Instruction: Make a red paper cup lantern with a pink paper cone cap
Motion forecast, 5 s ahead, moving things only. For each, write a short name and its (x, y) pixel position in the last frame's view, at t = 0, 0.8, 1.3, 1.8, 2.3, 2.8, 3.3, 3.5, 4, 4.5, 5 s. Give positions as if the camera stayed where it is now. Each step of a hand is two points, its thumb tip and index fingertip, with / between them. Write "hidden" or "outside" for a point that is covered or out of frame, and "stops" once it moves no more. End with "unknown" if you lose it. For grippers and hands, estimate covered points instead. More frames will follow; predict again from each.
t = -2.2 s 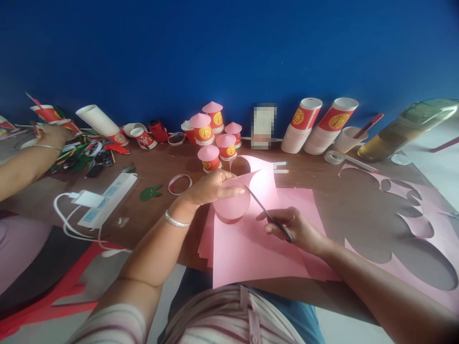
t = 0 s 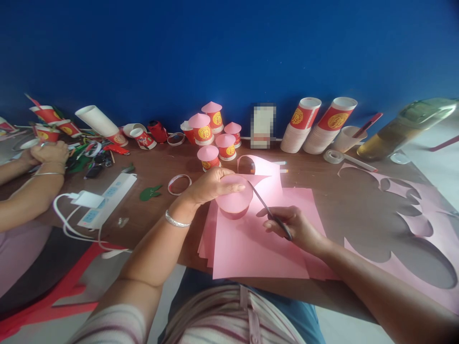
pink paper circle: (235, 194) (235, 194) (235, 195) (236, 194) (235, 193) (236, 193) (242, 183) stops
left hand: (247, 189)/(229, 191) (246, 185)/(228, 188) (245, 189)/(224, 189) (246, 188)/(227, 189) (246, 189)/(229, 190) (249, 189)/(226, 187) (253, 179)/(236, 183) (254, 176)/(238, 181) (253, 178)/(243, 183) stops
right hand: (262, 224)/(257, 220) (262, 224)/(258, 220) (261, 224)/(258, 221) (261, 222)/(258, 220) (261, 224)/(259, 221) (260, 223)/(258, 221) (263, 215)/(260, 213) stops

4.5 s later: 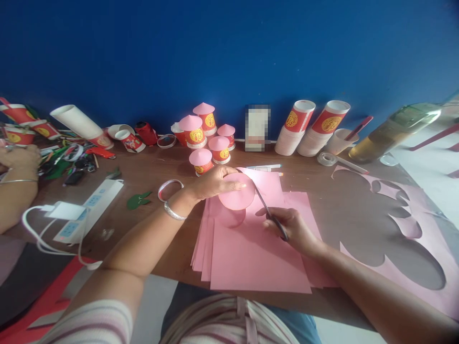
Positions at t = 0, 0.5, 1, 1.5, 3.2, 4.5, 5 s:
black-handled scissors: (269, 213) (269, 213) (268, 213) (268, 214) (276, 202) (287, 192) (287, 197)
pink paper circle: (237, 191) (237, 191) (237, 193) (235, 194) (241, 185) (254, 196) (256, 205)
left hand: (248, 186)/(241, 190) (249, 186)/(240, 190) (249, 189)/(241, 192) (247, 188)/(241, 192) (249, 180)/(238, 183) (245, 195)/(251, 194) (242, 188)/(249, 177)
right hand: (260, 223)/(258, 221) (260, 220)/(257, 220) (259, 223)/(256, 221) (260, 222)/(257, 222) (266, 211)/(263, 208) (275, 198)/(271, 195) (270, 207)/(270, 198)

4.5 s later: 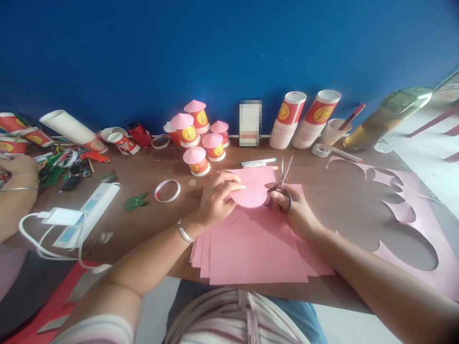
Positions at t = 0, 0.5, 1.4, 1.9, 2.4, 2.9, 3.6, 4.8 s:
black-handled scissors: (281, 185) (282, 190) (277, 187) (265, 199) (261, 202) stops
pink paper circle: (249, 191) (251, 200) (248, 194) (236, 178) stops
left hand: (240, 191)/(245, 189) (236, 184)/(243, 172) (249, 192)/(247, 193) (237, 177)/(235, 183) (236, 177)/(235, 181) (238, 180)/(242, 177) stops
right hand: (269, 192)/(267, 189) (265, 201)/(265, 192) (261, 200)/(265, 191) (256, 210)/(257, 202) (257, 213)/(255, 206) (259, 213)/(255, 206) (260, 212)/(254, 209) (260, 212)/(255, 211)

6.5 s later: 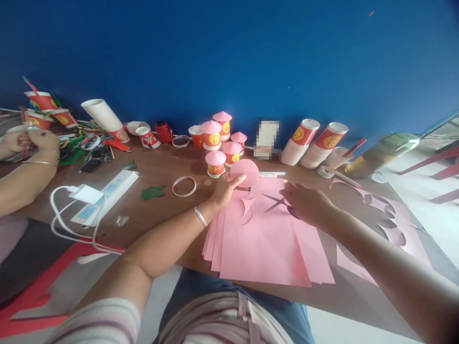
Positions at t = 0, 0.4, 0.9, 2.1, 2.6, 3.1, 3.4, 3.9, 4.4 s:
pink paper circle: (244, 173) (247, 173) (251, 188) (259, 191) (260, 191) (258, 192) (256, 192) (244, 178) (249, 202)
left hand: (247, 175)/(246, 172) (243, 172)/(245, 178) (253, 179)/(251, 183) (258, 187)/(255, 180) (259, 185)/(256, 178) (257, 185)/(256, 181) (256, 184)/(253, 176) (242, 169)/(239, 166) (256, 191)/(256, 183)
right hand: (292, 204)/(285, 197) (287, 210)/(274, 198) (256, 189)/(261, 194) (268, 185)/(266, 178) (267, 185)/(266, 179) (265, 186)/(264, 181) (265, 185)/(263, 181) (250, 208)/(244, 204) (265, 193)/(265, 200)

